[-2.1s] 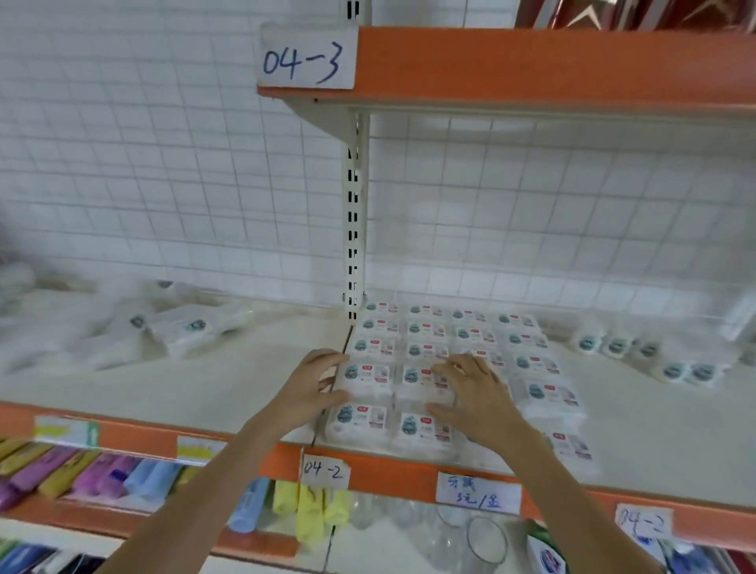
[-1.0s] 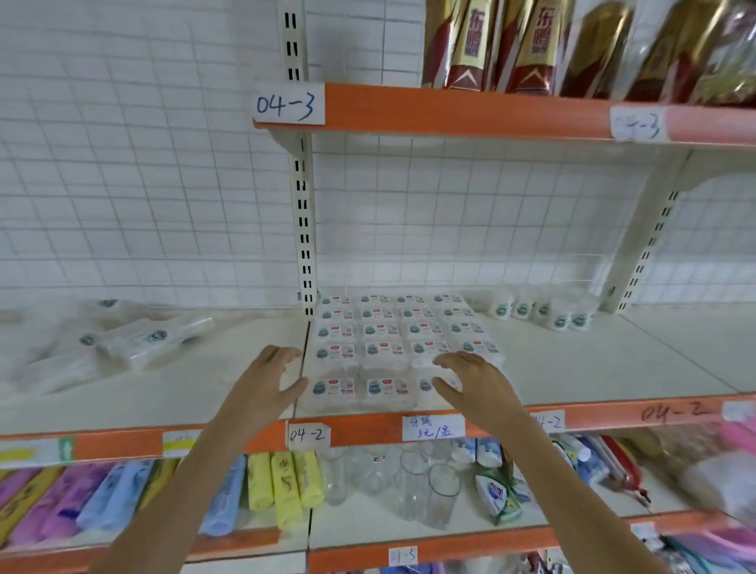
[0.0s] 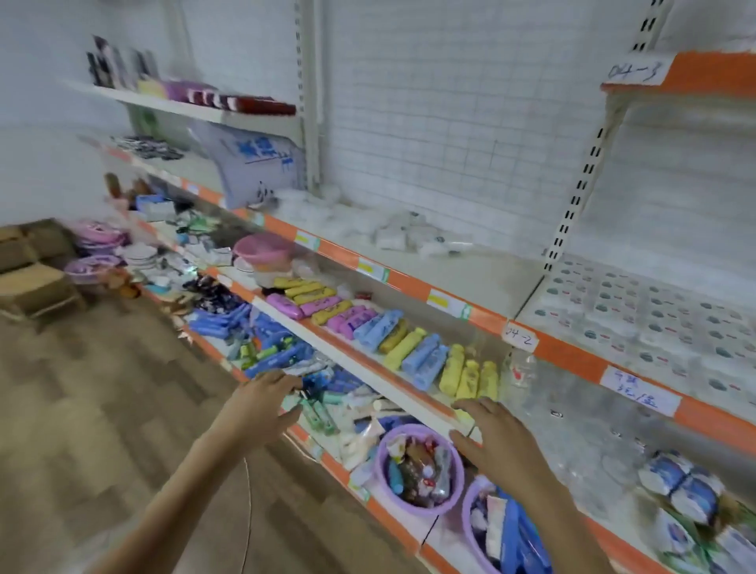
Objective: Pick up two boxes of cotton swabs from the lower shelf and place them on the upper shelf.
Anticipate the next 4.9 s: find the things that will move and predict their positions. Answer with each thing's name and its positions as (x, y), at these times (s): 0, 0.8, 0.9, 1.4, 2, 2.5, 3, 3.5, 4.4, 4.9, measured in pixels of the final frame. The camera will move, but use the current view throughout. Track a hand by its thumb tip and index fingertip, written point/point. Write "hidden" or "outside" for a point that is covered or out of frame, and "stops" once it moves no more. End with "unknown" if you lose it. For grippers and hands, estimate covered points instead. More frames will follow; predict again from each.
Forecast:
round cotton swab container: hidden hidden hidden hidden (397, 231) (403, 213) (392, 180) (389, 182) (398, 204) (413, 312)
round cotton swab container: hidden hidden hidden hidden (417, 236) (433, 225) (430, 198) (418, 190) (420, 227) (403, 384)
left hand: (303, 400)/(305, 375) (242, 251)/(246, 240) (256, 241)/(260, 230) (350, 201)/(357, 201) (390, 240)/(416, 233) (395, 228)/(425, 210) (396, 204)/(407, 171) (400, 185)/(404, 174) (414, 197)/(418, 203) (429, 301)/(449, 320)
right hand: (450, 423)/(448, 393) (334, 257)/(338, 244) (343, 248)/(347, 236) (410, 220)/(415, 211) (418, 244)/(420, 226) (426, 233)/(442, 220) (425, 198)/(443, 199) (419, 189)/(423, 193) (416, 217)/(445, 227) (395, 350)/(443, 395)

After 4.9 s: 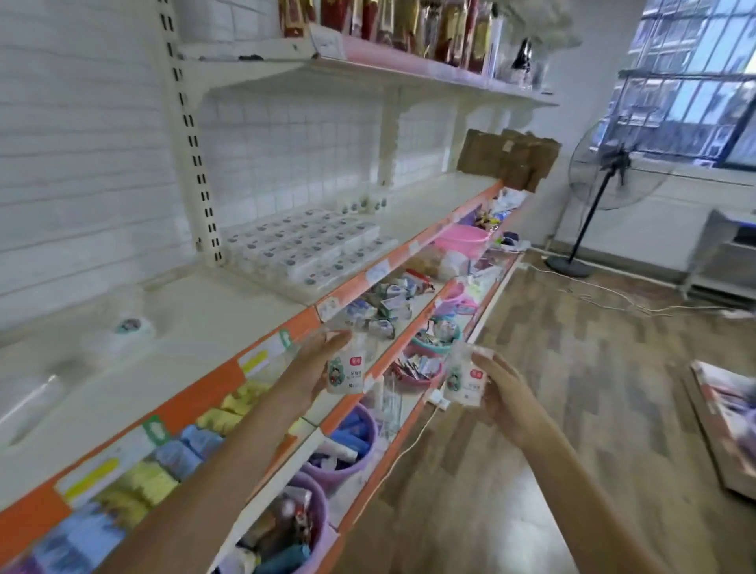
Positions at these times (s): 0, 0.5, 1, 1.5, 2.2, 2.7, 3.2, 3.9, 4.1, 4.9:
round cotton swab container: (345, 365) (451, 340) (456, 248) (418, 207) (363, 202) (360, 208) stops
round cotton swab container: (467, 376) (541, 357) (515, 263) (459, 208) (376, 195) (370, 202) stops
left hand: (359, 334)/(355, 335) (471, 316)/(455, 327) (469, 228)/(455, 235) (424, 191)/(416, 194) (372, 192)/(352, 193) (365, 201)/(348, 197) (362, 200)/(345, 196) (363, 190)/(348, 184) (387, 193)/(371, 191) (487, 288)/(470, 299)
right hand: (469, 360)/(459, 352) (545, 340)/(538, 342) (520, 251)/(511, 254) (464, 196)/(457, 197) (380, 190)/(367, 181) (372, 198)/(360, 191) (368, 195)/(360, 192) (380, 187)/(371, 180) (403, 191)/(397, 186) (482, 253)/(474, 246)

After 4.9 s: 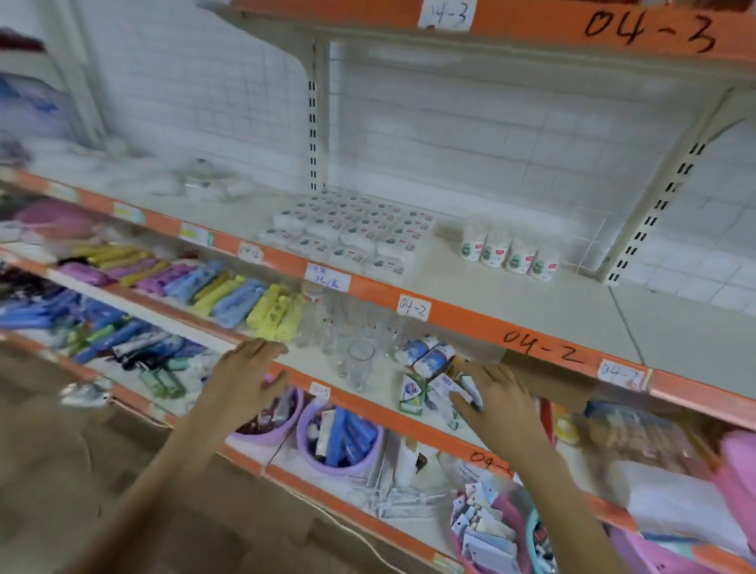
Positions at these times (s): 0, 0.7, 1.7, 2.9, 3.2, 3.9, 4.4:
clear rectangular cotton swab box: hidden hidden hidden (176, 159) (169, 155) (150, 142) (152, 147)
left hand: (285, 373)/(279, 365) outside (46, 152)/(50, 147) (170, 163)/(182, 152) (164, 159)/(173, 151) (146, 128)/(150, 135) (148, 134)/(153, 140)
right hand: (452, 403)/(461, 384) (124, 318)/(131, 299) (145, 156)/(146, 145) (164, 158)/(179, 145) (170, 152)/(173, 141) (172, 156)/(189, 144) (174, 161)/(191, 149)

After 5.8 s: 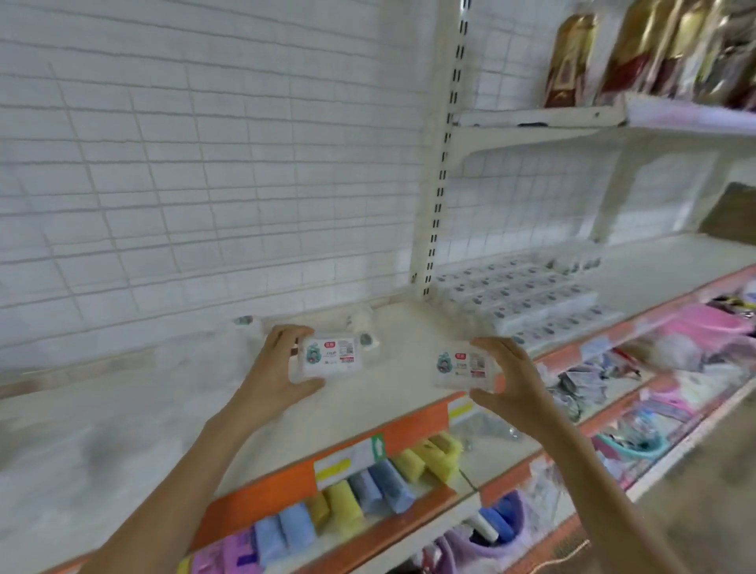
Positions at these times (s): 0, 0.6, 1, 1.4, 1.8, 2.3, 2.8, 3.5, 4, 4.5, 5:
clear rectangular cotton swab box: (330, 356) (581, 418) (619, 366) (602, 316) (599, 307) (585, 312) (584, 312) (601, 311) (601, 311) hidden hidden
clear rectangular cotton swab box: (464, 367) (732, 482) (722, 409) (673, 329) (613, 305) (602, 305) (600, 306) (621, 303) (621, 303) hidden hidden
left hand: (328, 382)/(318, 334) (578, 446)/(559, 394) (625, 384)/(602, 346) (610, 332)/(580, 302) (619, 315)/(568, 293) (590, 326)/(566, 304) (591, 324)/(566, 303) (624, 333)/(605, 314) outside/(749, 502) outside outside
right hand: (473, 392)/(469, 341) (741, 520)/(743, 456) (733, 436)/(727, 389) (681, 349)/(674, 313) (626, 319)/(608, 293) (614, 318)/(599, 297) (611, 318)/(595, 295) (681, 318)/(662, 299) outside/(754, 399) outside outside

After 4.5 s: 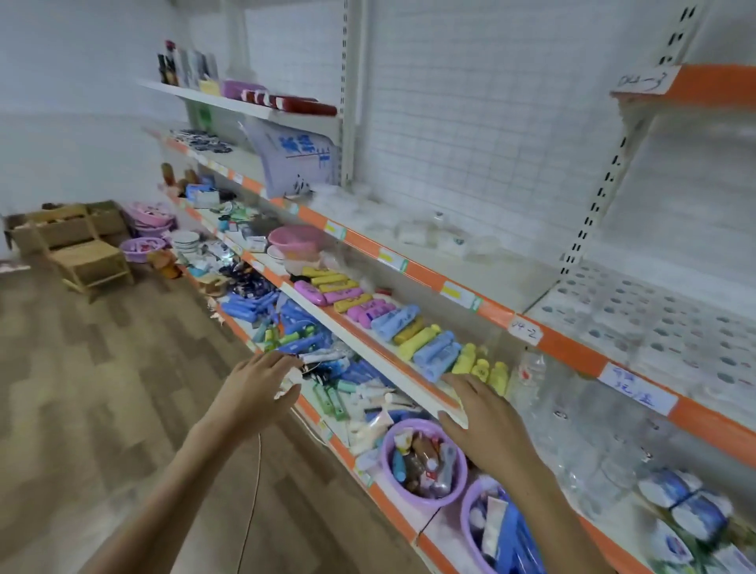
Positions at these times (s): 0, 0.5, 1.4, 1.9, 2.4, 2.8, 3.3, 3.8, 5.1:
clear rectangular cotton swab box: hidden hidden hidden (333, 192) (330, 187) (328, 193) (330, 196) (334, 193) (455, 298)
clear rectangular cotton swab box: hidden hidden hidden (353, 201) (351, 194) (359, 199) (361, 200) (366, 203) (489, 401)
left hand: (296, 390)/(296, 375) (239, 279)/(243, 264) (319, 200)/(323, 184) (334, 203)/(342, 185) (331, 178)/(330, 184) (327, 188)/(331, 193) (323, 203)/(330, 193) (326, 201)/(335, 184) (435, 299)/(467, 287)
right hand: (438, 404)/(440, 366) (326, 281)/(334, 258) (336, 208)/(340, 196) (347, 206)/(351, 196) (358, 182)/(357, 191) (359, 194)/(367, 193) (355, 208)/(370, 196) (360, 211)/(376, 196) (466, 416)/(513, 402)

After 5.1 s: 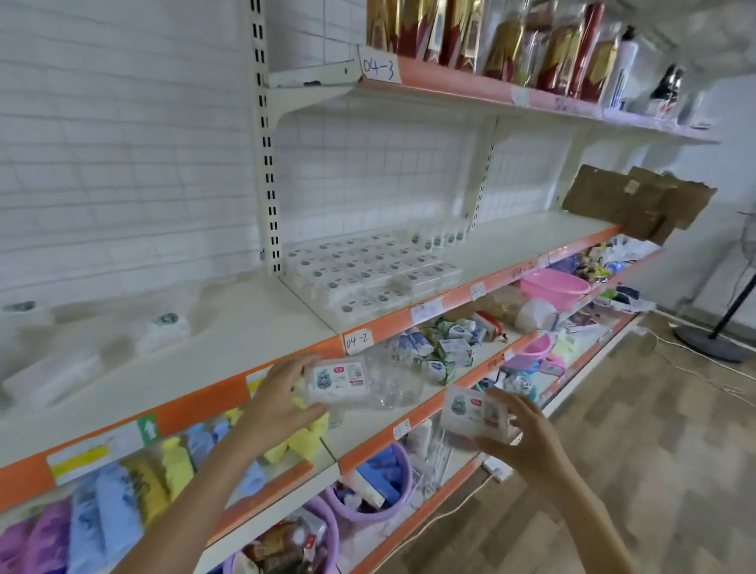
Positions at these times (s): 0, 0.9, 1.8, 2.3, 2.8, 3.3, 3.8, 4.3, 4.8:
clear rectangular cotton swab box: (338, 380) (343, 289) (359, 299) (362, 298) (362, 298) (362, 298) hidden hidden hidden
clear rectangular cotton swab box: (476, 413) (392, 280) (388, 288) (394, 287) (394, 287) (394, 287) hidden hidden hidden
left hand: (329, 406)/(326, 356) (342, 307)/(324, 277) (356, 314)/(338, 297) (362, 302)/(337, 285) (430, 447)/(403, 454) outside outside outside (1, 313)/outside
right hand: (477, 445)/(483, 393) (397, 294)/(385, 266) (399, 298)/(389, 284) (418, 281)/(406, 262) (487, 376)/(475, 362) (430, 461)/(402, 443) (195, 534)/(168, 508) (151, 368)/(136, 346) (159, 290)/(193, 279)

